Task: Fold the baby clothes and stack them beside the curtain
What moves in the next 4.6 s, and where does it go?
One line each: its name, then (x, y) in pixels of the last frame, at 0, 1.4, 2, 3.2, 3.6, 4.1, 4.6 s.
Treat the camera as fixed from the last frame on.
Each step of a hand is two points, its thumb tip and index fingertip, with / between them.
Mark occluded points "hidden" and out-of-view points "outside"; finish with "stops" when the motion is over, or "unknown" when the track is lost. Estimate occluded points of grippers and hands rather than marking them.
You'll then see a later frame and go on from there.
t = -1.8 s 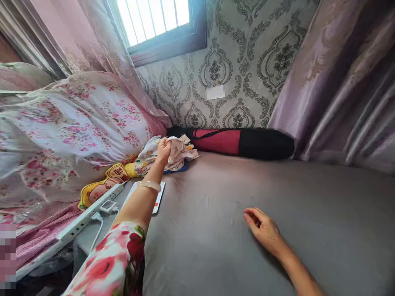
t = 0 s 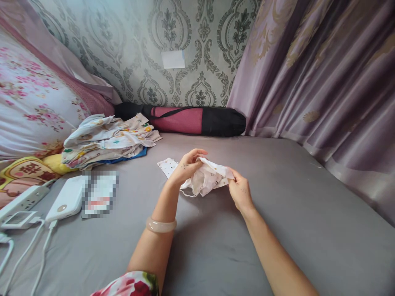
white baby shirt with hippo print: (207, 178) (211, 196) (223, 188) (226, 192) (225, 192) (221, 187) (215, 158)
left hand: (206, 162)/(208, 155) (219, 173)/(212, 180) (200, 173)/(202, 174) (202, 185)/(202, 172) (206, 178)/(208, 176) (203, 161)/(200, 163) (184, 130)/(182, 131)
right hand: (226, 172)/(223, 167) (222, 177)/(218, 177) (245, 170)/(242, 172) (243, 182)/(245, 190) (242, 181)/(243, 187) (241, 177)/(239, 177) (258, 139)/(251, 140)

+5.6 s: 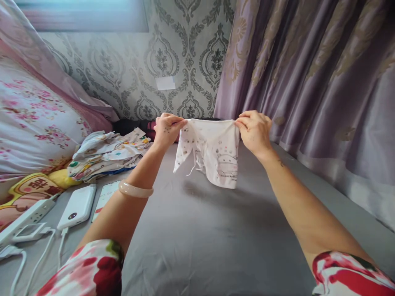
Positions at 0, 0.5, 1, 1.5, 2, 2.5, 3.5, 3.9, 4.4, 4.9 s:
white baby shirt with hippo print: (210, 150) (209, 149) (207, 150) (209, 198) (209, 199) (207, 182) (206, 179) stops
right hand: (234, 122)/(230, 127) (233, 122)/(230, 126) (237, 126)/(235, 130) (226, 161)/(225, 165) (219, 168)/(221, 171) (217, 158)/(217, 160) (234, 180)/(237, 178) (252, 165)/(254, 165) (259, 175)/(257, 168) (221, 168)/(224, 164)

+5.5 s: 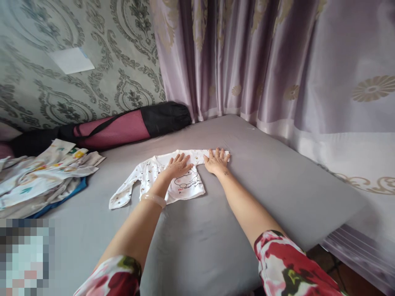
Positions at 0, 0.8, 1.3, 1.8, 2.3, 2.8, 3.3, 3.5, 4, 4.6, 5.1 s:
left hand: (192, 164)/(189, 156) (119, 188)/(116, 194) (117, 196)/(118, 193) (105, 180)/(112, 173) (98, 185)/(99, 178) (112, 173)/(116, 170) (158, 190)/(160, 190) (166, 203)/(162, 195) (164, 192)/(165, 196) (173, 206)/(176, 200) (137, 196)/(139, 195)
right hand: (206, 155)/(211, 150) (207, 154)/(212, 150) (175, 154)/(176, 148) (135, 171)/(137, 165) (132, 175)/(132, 168) (138, 161)/(137, 158) (168, 190)/(168, 185) (171, 201)/(167, 189) (167, 182)/(169, 184) (163, 185)/(163, 188) (164, 169)/(166, 173)

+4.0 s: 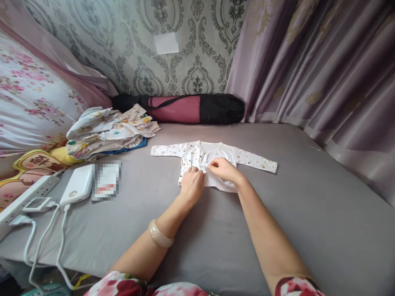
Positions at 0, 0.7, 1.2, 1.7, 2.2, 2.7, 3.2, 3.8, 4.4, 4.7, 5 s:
left hand: (203, 175)/(202, 179) (208, 191)/(210, 187) (182, 169)/(182, 169) (184, 174)/(182, 168) (181, 176)/(187, 168) (187, 182)/(186, 171) (186, 183)/(186, 170) (183, 180)/(187, 170) stops
right hand: (209, 168)/(210, 170) (205, 169)/(204, 172) (208, 156)/(208, 160) unknown

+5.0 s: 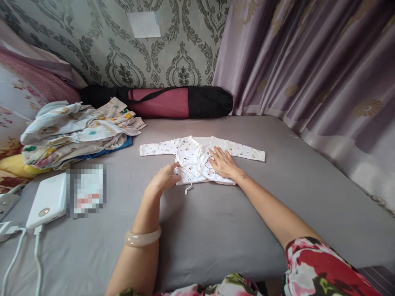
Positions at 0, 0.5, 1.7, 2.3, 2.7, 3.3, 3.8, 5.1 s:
left hand: (178, 178)/(181, 167) (178, 175)/(179, 167) (207, 174)/(206, 165) (216, 156)/(214, 159) (227, 151)/(226, 145) (231, 154)/(228, 142) (212, 143)/(209, 137) (197, 149)/(200, 143)
right hand: (209, 159)/(210, 151) (202, 195)/(196, 182) (228, 143)/(226, 139) (257, 150)/(259, 150) (254, 152)/(253, 150) (244, 136)/(244, 136) (223, 135)/(221, 136) (212, 147)/(212, 141)

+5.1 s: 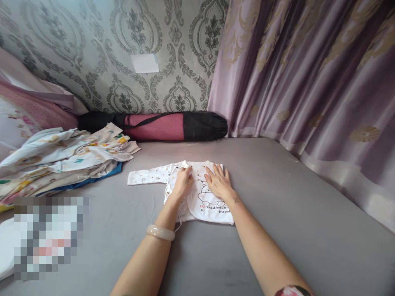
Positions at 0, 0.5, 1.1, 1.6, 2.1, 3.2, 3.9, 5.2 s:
left hand: (189, 176)/(193, 169) (191, 176)/(192, 173) (148, 169)/(147, 171) (139, 177)/(130, 177) (134, 164)/(135, 168) (178, 152)/(183, 156) (174, 177)/(177, 165) (189, 175)/(189, 167)
right hand: (206, 175)/(207, 167) (213, 174)/(218, 166) (203, 168)/(212, 162) (197, 168)/(205, 160) (168, 174)/(174, 165) (200, 162)/(193, 165) (198, 168)/(197, 164) (192, 177)/(191, 167)

